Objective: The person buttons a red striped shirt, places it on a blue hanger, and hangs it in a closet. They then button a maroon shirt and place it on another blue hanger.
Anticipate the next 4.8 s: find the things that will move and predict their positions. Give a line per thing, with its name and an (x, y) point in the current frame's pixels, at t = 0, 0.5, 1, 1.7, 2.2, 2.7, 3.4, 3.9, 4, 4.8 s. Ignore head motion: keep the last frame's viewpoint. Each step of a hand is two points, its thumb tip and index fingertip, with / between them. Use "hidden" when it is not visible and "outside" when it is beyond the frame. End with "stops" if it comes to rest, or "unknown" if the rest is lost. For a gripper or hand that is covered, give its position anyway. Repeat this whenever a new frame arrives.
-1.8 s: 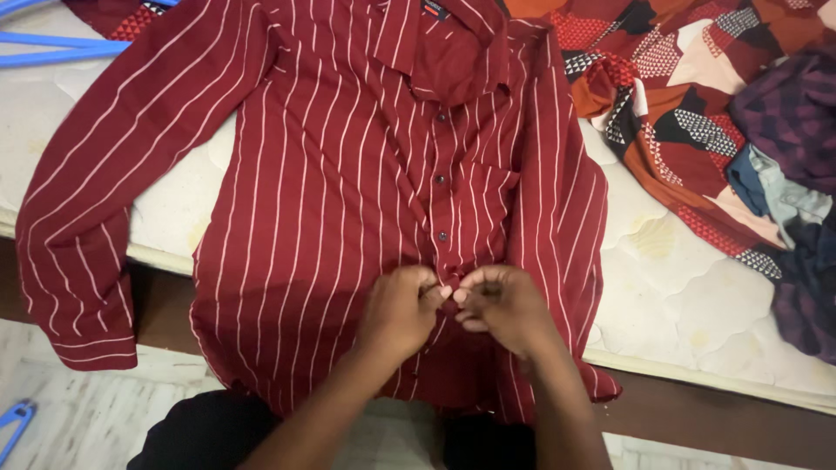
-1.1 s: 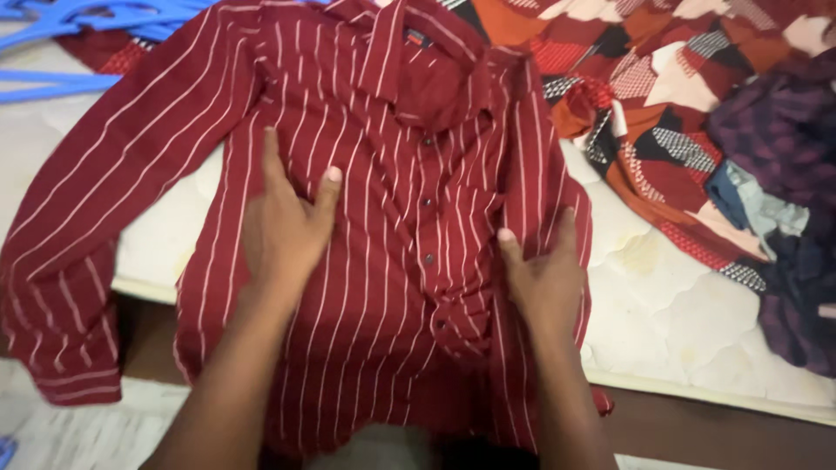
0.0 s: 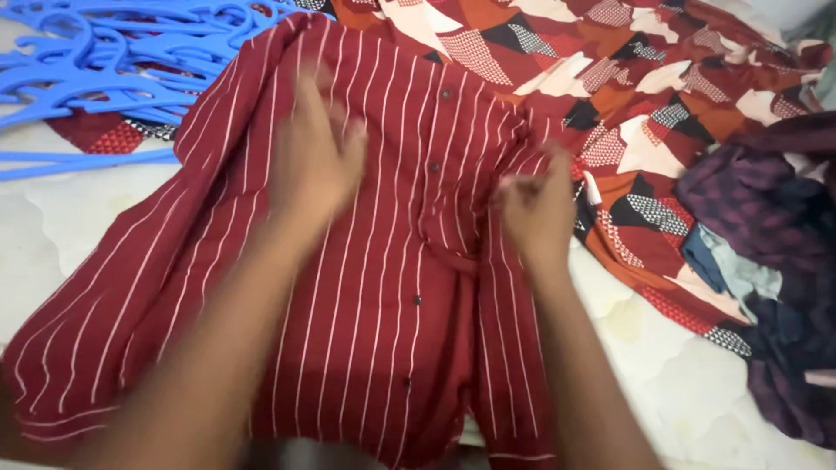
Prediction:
red striped shirt: (372, 222) (374, 233) (359, 242) (339, 252) (342, 252) (352, 249) (362, 253) stops
left hand: (353, 127)/(326, 88) (433, 359)/(404, 313) (405, 319)/(389, 293) (389, 326)/(383, 282) (406, 325)/(384, 285) (406, 317)/(400, 317) (414, 324)/(418, 327) stops
right hand: (510, 180)/(535, 153) (485, 344)/(511, 316) (489, 341)/(515, 332) (561, 330)/(561, 303) (474, 308)/(480, 295) (484, 312)/(485, 304) (450, 324)/(435, 333) (441, 332)/(438, 324) (438, 333)/(435, 323) (431, 338)/(430, 337)

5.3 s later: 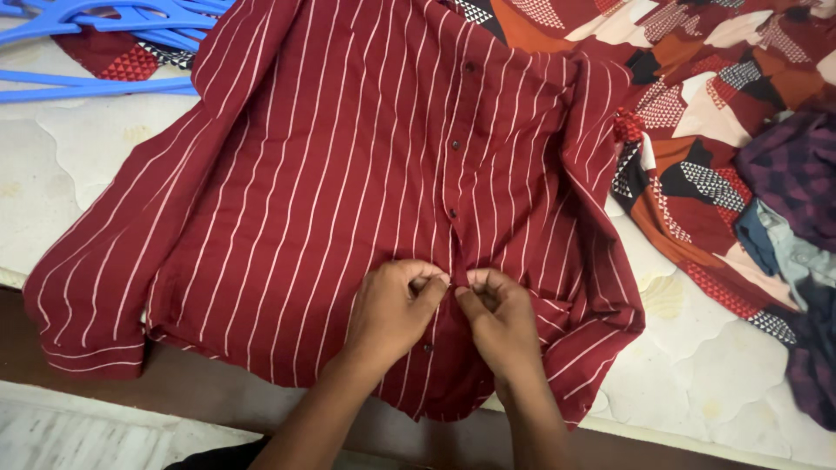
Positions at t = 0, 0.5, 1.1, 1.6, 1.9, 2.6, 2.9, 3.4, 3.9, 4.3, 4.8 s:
left hand: (444, 279)/(444, 280) (442, 278)/(443, 278) (452, 286)/(449, 281) (445, 280)/(442, 282) (442, 269)/(438, 259) (425, 336)/(419, 340) (431, 333)/(419, 343) (433, 333)/(424, 346) stops
right hand: (461, 290)/(453, 285) (459, 297)/(456, 284) (452, 300)/(453, 293) (458, 292)/(450, 286) (476, 287)/(470, 284) (501, 340)/(510, 331) (492, 353)/(504, 356) (450, 352)/(453, 351) (450, 353)/(448, 346) stops

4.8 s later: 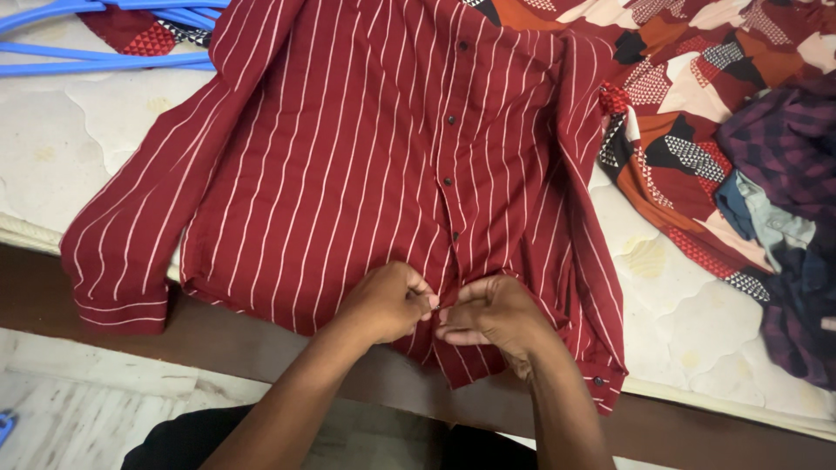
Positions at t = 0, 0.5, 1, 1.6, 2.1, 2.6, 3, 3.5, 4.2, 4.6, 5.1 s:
left hand: (434, 302)/(430, 309) (434, 302)/(427, 311) (449, 302)/(437, 309) (438, 294)/(433, 301) (432, 295)/(434, 296) (436, 294)/(421, 259) (434, 290)/(436, 270) (435, 288)/(429, 265) (438, 283)/(427, 264) stops
right hand: (447, 317)/(449, 309) (447, 316)/(446, 310) (446, 315)/(445, 306) (448, 309)/(444, 311) (449, 303)/(444, 310) (452, 298)/(450, 302) (450, 295)/(446, 299) (451, 297)/(443, 304) (455, 293)/(447, 298) (452, 290)/(448, 295) (459, 292)/(454, 294)

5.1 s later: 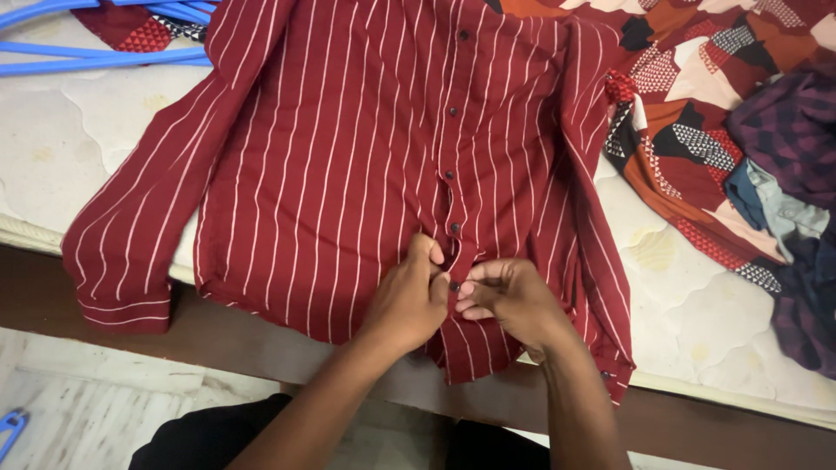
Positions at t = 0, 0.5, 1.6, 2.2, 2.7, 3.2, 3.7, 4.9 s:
red striped shirt: (392, 163) (389, 163) (405, 163) (405, 163) (418, 163) (415, 182) (419, 185) (422, 213)
left hand: (443, 275)/(434, 256) (445, 277)/(428, 262) (438, 255)/(418, 258) (410, 257)/(383, 202) (403, 254)/(409, 251) (408, 298)/(391, 300) (357, 193)/(306, 149) (359, 180)/(339, 182)
right hand: (465, 286)/(460, 289) (462, 292)/(459, 288) (483, 259)/(489, 250) (493, 259)/(519, 224) (489, 280)/(491, 260) (477, 323)/(473, 315) (503, 271)/(525, 224) (543, 258)/(545, 249)

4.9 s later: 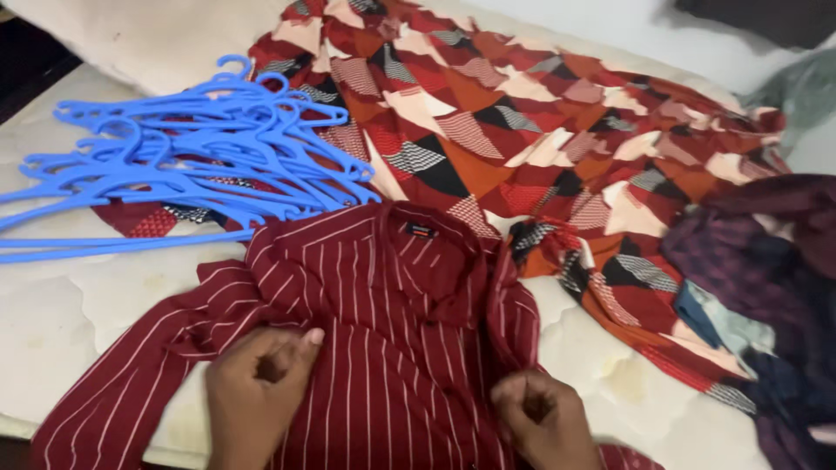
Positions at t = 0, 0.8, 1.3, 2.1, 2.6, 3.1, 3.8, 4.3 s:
red striped shirt: (379, 372) (372, 354) (372, 354) (372, 354) (372, 354) (372, 354) (378, 388) (381, 400)
blue plastic hanger: (124, 211) (124, 211) (61, 193) (222, 312) (332, 296) (418, 290) (470, 227) (577, 226)
left hand: (317, 352)/(296, 354) (165, 323)/(236, 278) (164, 326)/(238, 283) (280, 315)/(291, 280) (402, 359)/(385, 306) (396, 320)/(387, 269) (343, 383)/(359, 317) (367, 399)/(384, 324)
right hand: (498, 406)/(498, 395) (198, 238)/(171, 218) (194, 229)/(196, 235) (350, 345)/(343, 329) (413, 326)/(412, 293) (484, 304)/(480, 311) (491, 293)/(479, 288) (527, 283)/(525, 272)

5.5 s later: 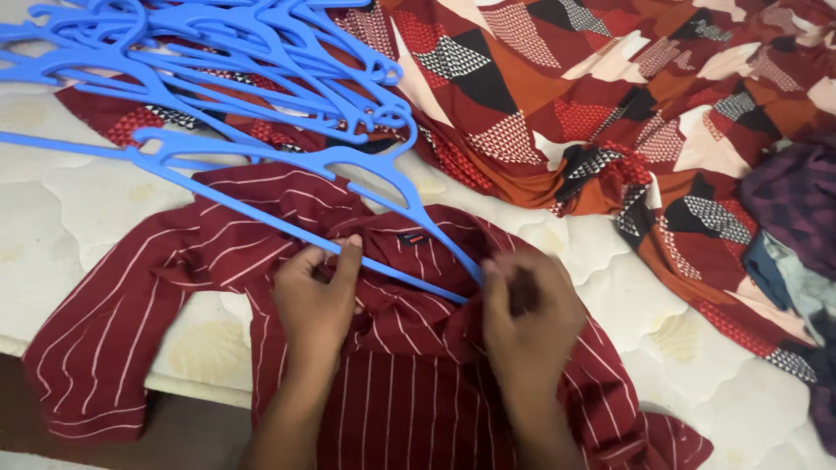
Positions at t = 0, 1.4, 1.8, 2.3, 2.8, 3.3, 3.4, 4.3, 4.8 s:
blue plastic hanger: (340, 196) (333, 203) (333, 203) (333, 203) (342, 201) (367, 197) (362, 194) (446, 190) (406, 231)
left hand: (357, 238)/(349, 262) (431, 307)/(429, 290) (433, 309)/(412, 294) (395, 275)/(371, 272) (357, 253)/(243, 185) (337, 245)/(309, 245) (329, 245)/(297, 249) (378, 305)/(335, 267) (326, 241)/(310, 246)
right hand: (494, 269)/(505, 268) (449, 326)/(488, 311) (450, 327)/(493, 312) (492, 326)/(492, 319) (481, 311)/(481, 290) (468, 292)/(473, 263) (478, 290)/(489, 254) (528, 246)/(516, 234) (489, 251)/(482, 241)

